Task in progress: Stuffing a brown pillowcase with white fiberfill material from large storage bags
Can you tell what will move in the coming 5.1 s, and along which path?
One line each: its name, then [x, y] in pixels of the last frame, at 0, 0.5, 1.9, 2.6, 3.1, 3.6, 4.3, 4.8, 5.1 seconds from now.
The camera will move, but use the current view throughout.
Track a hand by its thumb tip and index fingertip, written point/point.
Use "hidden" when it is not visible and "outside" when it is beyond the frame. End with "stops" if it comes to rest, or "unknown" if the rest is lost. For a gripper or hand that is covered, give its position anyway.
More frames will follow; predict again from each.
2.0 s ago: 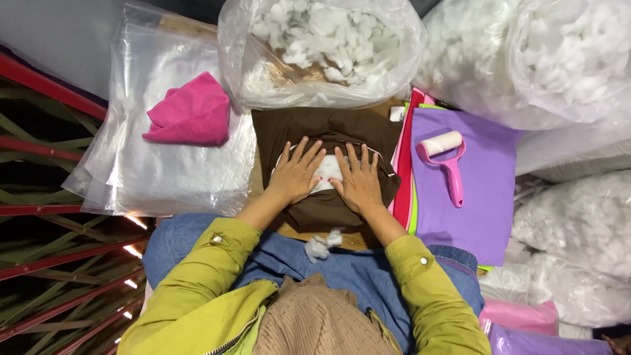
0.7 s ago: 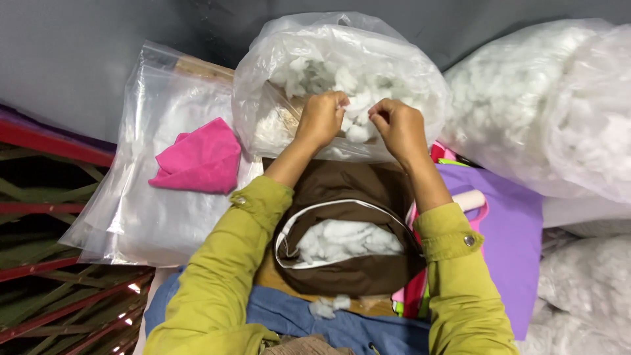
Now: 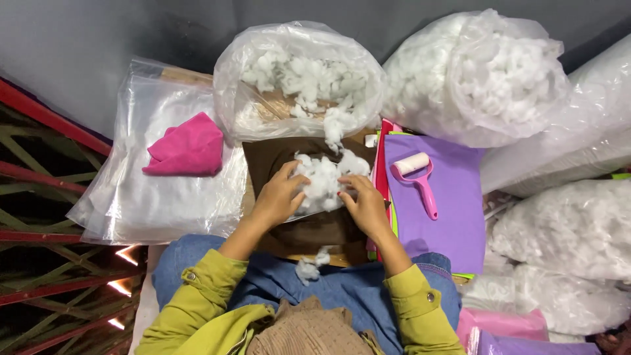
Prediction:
brown zippered pillowcase: [311, 192] [312, 188] [311, 182] [311, 185] [311, 186] [310, 185] [318, 179] [331, 182] [330, 176]
handful of white fiberfill: [323, 180] [320, 205] [330, 192] [317, 198] [320, 203] [321, 202] [323, 188] [330, 173] [341, 179]
left hand: [302, 196]/[309, 184] [308, 219]/[321, 187] [312, 211]/[322, 175] [308, 204]/[304, 201] [301, 220]/[321, 182] [303, 226]/[320, 186] [282, 189]/[266, 180] [276, 173]/[270, 163] [293, 186]/[281, 165]
right hand: [340, 196]/[338, 182] [318, 219]/[321, 187] [354, 190]/[343, 168] [335, 186]/[328, 176] [329, 232]/[324, 184] [348, 210]/[332, 178] [376, 192]/[386, 173] [392, 172]/[396, 171] [397, 164]/[402, 164]

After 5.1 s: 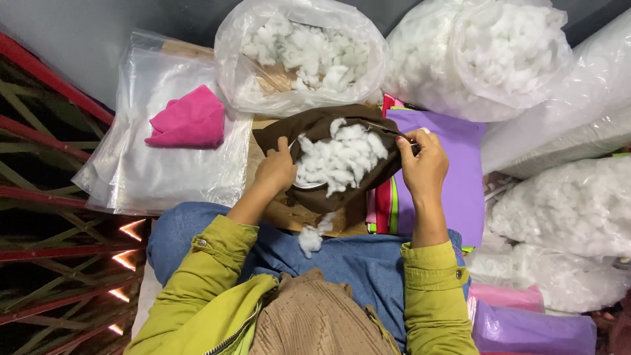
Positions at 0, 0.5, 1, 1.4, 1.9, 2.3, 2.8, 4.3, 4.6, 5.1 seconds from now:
brown zippered pillowcase: [330, 158] [341, 143] [336, 146] [337, 138] [335, 118] [317, 157] [302, 157] [311, 167] [306, 165] [307, 174]
handful of white fiberfill: [341, 158] [354, 130] [340, 142] hidden hidden hidden hidden hidden hidden hidden
left hand: [293, 166]/[281, 145] [260, 123]/[260, 116] [262, 142]/[266, 106] [257, 121]/[275, 106] [234, 100]/[241, 107] [254, 142]/[256, 132] [352, 170]/[354, 159] [283, 197]/[289, 165] [320, 141]/[310, 118] [307, 148]/[295, 132]
right hand: [398, 141]/[404, 141] [421, 136]/[424, 136] [413, 141]/[418, 125] [424, 140]/[418, 144] [436, 135]/[430, 116] [376, 167]/[372, 146] [367, 167]/[375, 141] [319, 185]/[325, 162] [332, 140]/[338, 124] [312, 145]/[319, 128]

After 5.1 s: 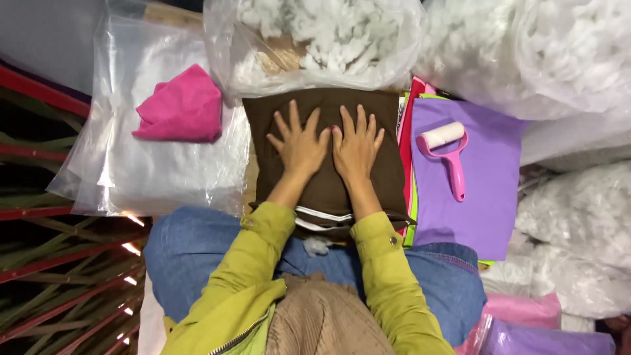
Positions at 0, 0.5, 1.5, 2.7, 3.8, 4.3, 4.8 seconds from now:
brown zippered pillowcase: [327, 160] [327, 170] [330, 157] [361, 181] [365, 154] [353, 73] [335, 153]
left hand: [328, 132]/[315, 111] [320, 141]/[309, 119] [331, 167]/[328, 153] [282, 103]/[280, 98] [288, 41]/[284, 41] [258, 146]/[260, 139] [348, 150]/[346, 127]
right hand: [334, 128]/[343, 108] [345, 135]/[360, 114] [344, 174]/[343, 159] [490, 137]/[472, 121] [513, 99]/[499, 77] [436, 163]/[419, 145] [357, 154]/[361, 131]

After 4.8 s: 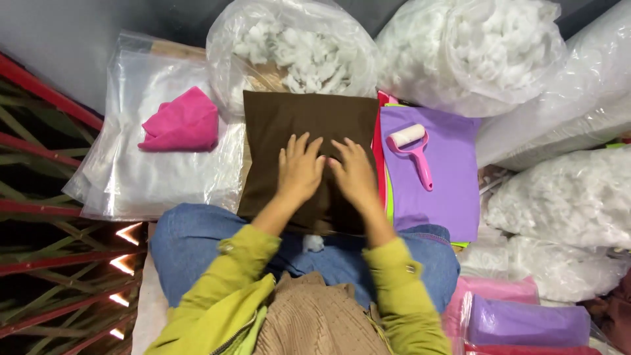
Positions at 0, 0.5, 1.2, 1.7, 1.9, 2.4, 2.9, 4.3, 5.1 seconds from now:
left hand: [322, 159]/[320, 140] [311, 153]/[308, 133] [311, 152]/[301, 131] [301, 185]/[297, 162] [295, 175]/[288, 156] [271, 212]/[280, 195] [277, 181]/[275, 168] [297, 120]/[297, 109] [300, 73]/[299, 69]
right hand: [330, 163]/[332, 143] [313, 147]/[319, 126] [321, 148]/[332, 125] [311, 187]/[312, 165] [340, 181]/[340, 163] [362, 212]/[358, 208] [388, 174]/[385, 169] [337, 129]/[335, 115] [330, 74]/[329, 61]

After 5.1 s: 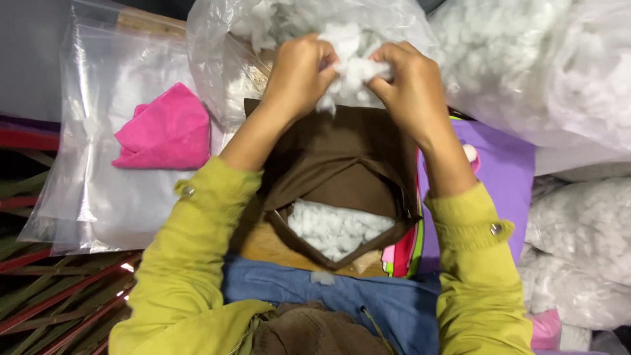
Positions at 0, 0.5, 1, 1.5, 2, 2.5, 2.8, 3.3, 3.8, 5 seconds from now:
handful of white fiberfill: [349, 67] [340, 210] [347, 219] [346, 222] [339, 226] [357, 229] [357, 228] [341, 225] [343, 231] [347, 224]
left hand: [331, 74]/[329, 68] [318, 212]/[327, 186] [323, 215]/[341, 191] [322, 210]/[333, 187] [331, 208]/[332, 209] [341, 241]/[343, 213] [348, 226]/[341, 219] [318, 216]/[317, 217] [332, 234]/[328, 213] [349, 235]/[350, 225]
right hand: [373, 83]/[373, 66] [360, 229]/[364, 192] [363, 216]/[372, 193] [369, 224]/[364, 207] [354, 232]/[351, 221] [379, 206]/[393, 207] [371, 210]/[385, 212] [368, 234]/[367, 222] [357, 239]/[351, 222] [344, 238]/[341, 229]

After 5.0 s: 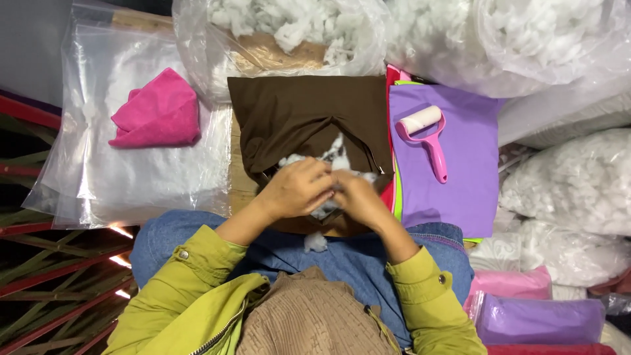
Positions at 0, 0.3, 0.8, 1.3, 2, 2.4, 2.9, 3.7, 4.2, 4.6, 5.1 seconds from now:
brown zippered pillowcase: [312, 141] [312, 141] [312, 141] [314, 143] [334, 108] [322, 121] [308, 127] [306, 133] [311, 135] [310, 155] [304, 159]
left hand: [332, 188]/[332, 180] [329, 198]/[338, 179] [320, 191]/[304, 185] [264, 171]/[258, 158] [223, 81]/[214, 70] [295, 116]/[299, 116] [355, 162]/[362, 150] [338, 152]/[342, 152] [226, 149]/[209, 140] [307, 172]/[297, 148] [308, 134]/[293, 115]
right hand: [330, 197]/[326, 189] [354, 201]/[356, 193] [330, 177]/[326, 156] [383, 178]/[386, 168] [454, 126]/[455, 110] [412, 132]/[414, 130] [387, 144]/[380, 150] [370, 156]/[372, 152] [416, 169]/[421, 149] [321, 157]/[335, 132] [319, 132]/[331, 112]

